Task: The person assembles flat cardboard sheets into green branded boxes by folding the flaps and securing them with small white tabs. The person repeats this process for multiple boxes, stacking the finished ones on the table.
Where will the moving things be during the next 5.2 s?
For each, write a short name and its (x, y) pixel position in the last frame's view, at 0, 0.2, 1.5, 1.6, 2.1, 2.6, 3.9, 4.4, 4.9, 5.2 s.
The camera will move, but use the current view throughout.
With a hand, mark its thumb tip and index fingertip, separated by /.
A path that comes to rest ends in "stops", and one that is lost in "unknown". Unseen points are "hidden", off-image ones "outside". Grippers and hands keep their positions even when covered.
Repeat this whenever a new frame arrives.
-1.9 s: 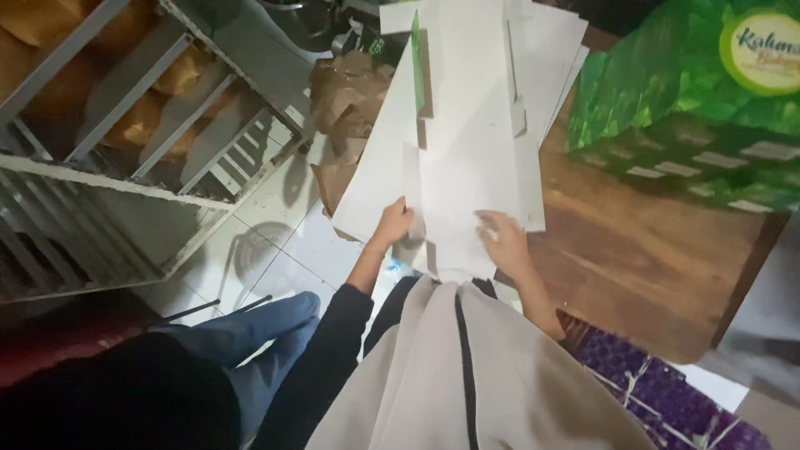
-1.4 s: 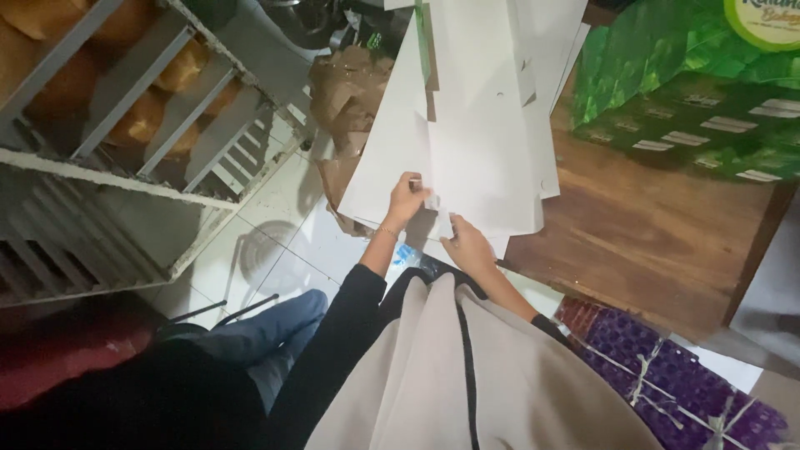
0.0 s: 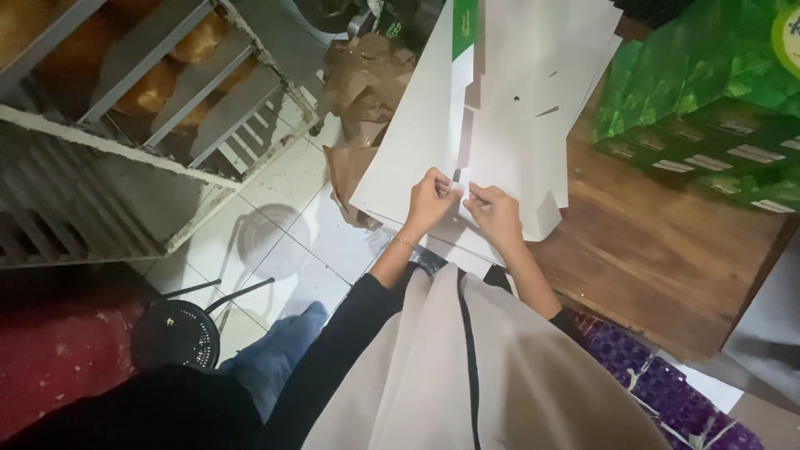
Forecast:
white and green foldable cardboard box: (510, 106) (509, 106) (495, 107) (495, 108) (496, 108) (494, 113) (485, 103) (482, 97) (474, 103) (473, 111)
left hand: (462, 194)/(448, 186) (460, 194)/(450, 186) (453, 197)/(442, 195) (451, 200)/(441, 197) (435, 196)/(426, 196) (428, 194)/(421, 194) (448, 211)/(452, 209) (450, 204)/(455, 199) (493, 225)/(497, 217) (487, 211)/(479, 208)
right hand: (466, 205)/(469, 187) (468, 204)/(473, 183) (456, 194)/(454, 187) (455, 196)/(452, 189) (461, 203)/(455, 193) (529, 218)/(539, 198) (488, 219)/(480, 211) (485, 223)/(482, 206) (521, 203)/(531, 197) (512, 208)/(518, 205)

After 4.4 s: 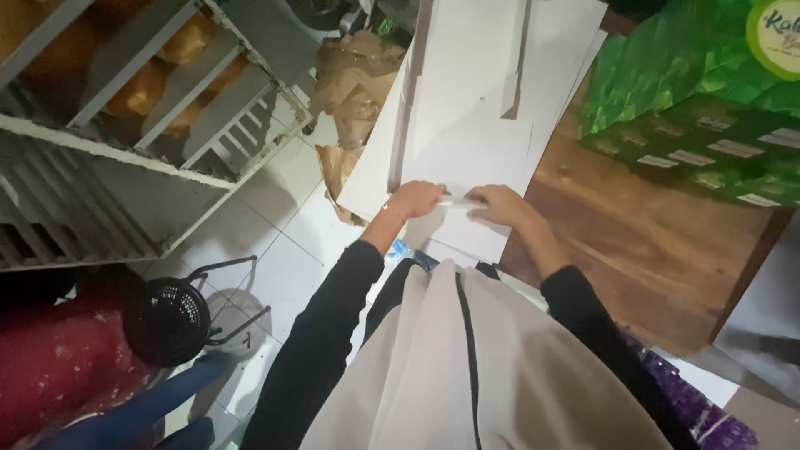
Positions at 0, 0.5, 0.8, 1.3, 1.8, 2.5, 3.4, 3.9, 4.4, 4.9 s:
white and green foldable cardboard box: (465, 90) (458, 97) (456, 104) (445, 101) (444, 104) (449, 100) (459, 112) (457, 118) (460, 115) (464, 101)
left hand: (437, 198)/(442, 192) (479, 217)/(483, 209) (471, 202)/(464, 199) (456, 191)/(452, 190) (453, 198)/(454, 187) (450, 197)/(459, 190) (477, 216)/(473, 203) (447, 229)/(452, 225) (409, 161)/(392, 138) (413, 163)/(408, 157)
right hand: (471, 214)/(468, 198) (508, 195)/(518, 189) (500, 201)/(506, 197) (464, 196)/(481, 184) (459, 193)/(472, 179) (462, 193)/(476, 179) (490, 210)/(504, 194) (495, 216)/(502, 197) (475, 172)/(475, 164) (408, 106)/(422, 124)

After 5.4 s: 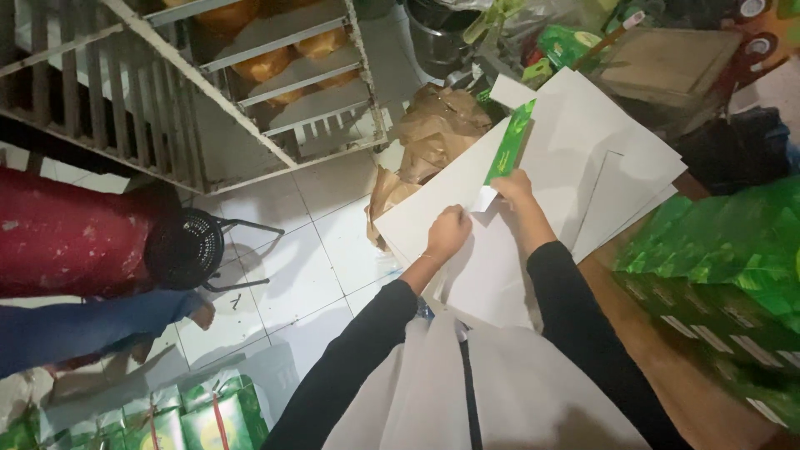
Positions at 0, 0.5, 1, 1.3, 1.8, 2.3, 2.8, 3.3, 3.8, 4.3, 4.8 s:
white and green foldable cardboard box: (538, 194) (552, 186) (547, 194) (548, 197) (548, 201) (546, 203) (548, 203) (548, 201) (548, 201) (544, 203) (534, 203)
left hand: (465, 218)/(461, 218) (461, 202)/(459, 201) (469, 203)/(465, 202) (471, 206)/(466, 203) (473, 209)/(467, 207) (482, 233)/(471, 203) (474, 214)/(464, 198) (475, 209)/(468, 199) stops
right hand: (490, 186)/(501, 179) (490, 185)/(501, 181) (487, 206)/(503, 189) (486, 210)/(500, 193) (478, 215)/(495, 198) (484, 229)/(483, 214) (482, 219)/(479, 205) (493, 217)/(488, 205) (504, 229)/(497, 218) (484, 207)/(484, 208) (482, 212)/(482, 205)

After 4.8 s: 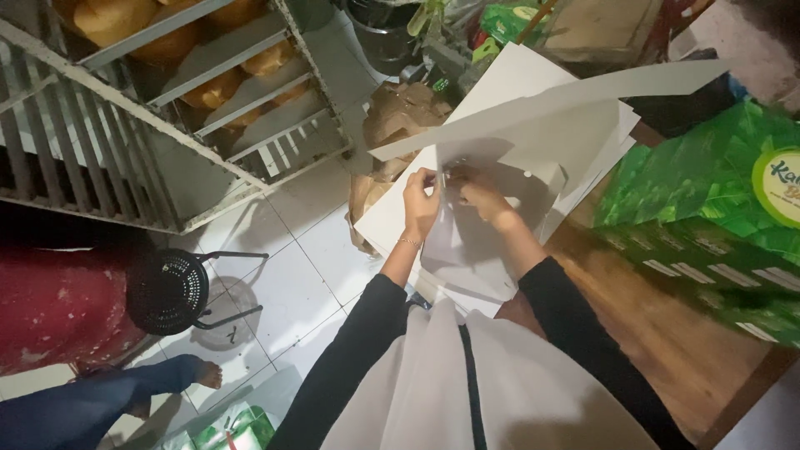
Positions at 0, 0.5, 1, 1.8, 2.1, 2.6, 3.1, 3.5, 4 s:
white and green foldable cardboard box: (498, 172) (486, 167) (479, 167) (461, 147) (458, 144) (452, 149) (450, 155) stops
left hand: (441, 183)/(438, 176) (431, 189)/(431, 179) (424, 191)/(421, 185) (521, 186)/(501, 166) (494, 162)/(494, 147) (488, 174)/(491, 163) (496, 189)/(495, 181) stops
right hand: (450, 190)/(450, 184) (500, 211)/(492, 203) (510, 212)/(522, 207) (516, 200)/(523, 187) (516, 192)/(524, 189) (507, 182)/(505, 187) (516, 181)/(511, 190) (518, 179)/(513, 195) (511, 177)/(513, 182)

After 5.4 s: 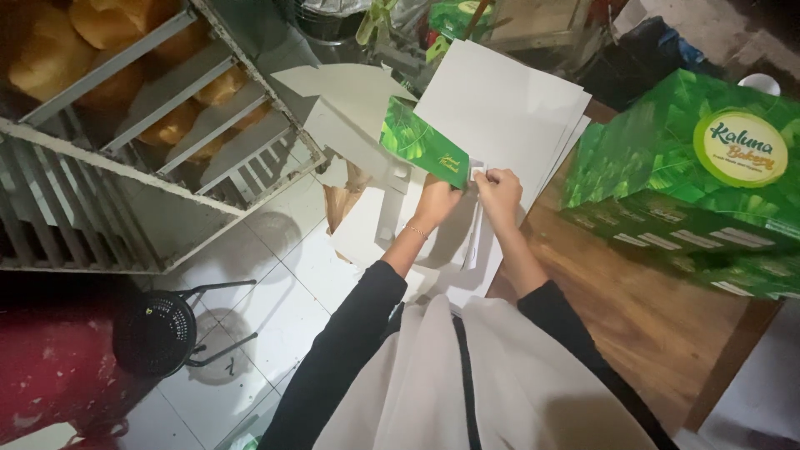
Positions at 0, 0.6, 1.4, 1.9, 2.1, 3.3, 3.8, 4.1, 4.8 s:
white and green foldable cardboard box: (412, 165) (413, 160) (419, 170) (421, 175) (421, 177) (426, 182) (436, 191) (448, 183) (444, 188)
left hand: (461, 187)/(460, 186) (462, 195)/(464, 175) (467, 201)/(470, 183) (470, 197)/(466, 179) (472, 198)/(469, 180) (478, 198)/(480, 191) (476, 200)/(471, 195) (455, 215)/(462, 209) (384, 157)/(366, 128)
right hand: (478, 176)/(483, 181) (480, 180)/(480, 188) (483, 191)/(486, 195) (489, 189)/(491, 192) (482, 191)/(487, 192) (488, 201)/(496, 198) (481, 205)/(492, 203) (489, 206)/(506, 208) (486, 209)/(509, 228)

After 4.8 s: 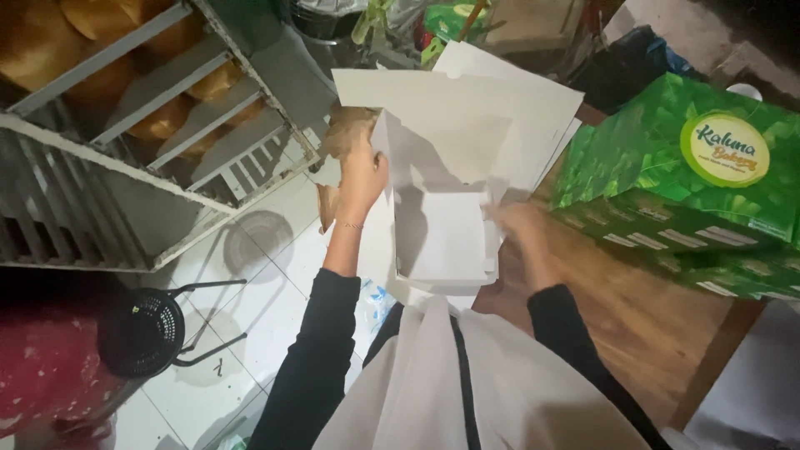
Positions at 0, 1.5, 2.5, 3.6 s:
white and green foldable cardboard box: (444, 181) (458, 179) (454, 195) (480, 190)
left hand: (385, 149)/(368, 120) (398, 169)/(403, 152) (409, 163)/(406, 157) (444, 167)/(436, 169)
right hand: (484, 205)/(505, 225) (463, 121)/(448, 92) (455, 158)/(461, 147) (456, 176)/(459, 169)

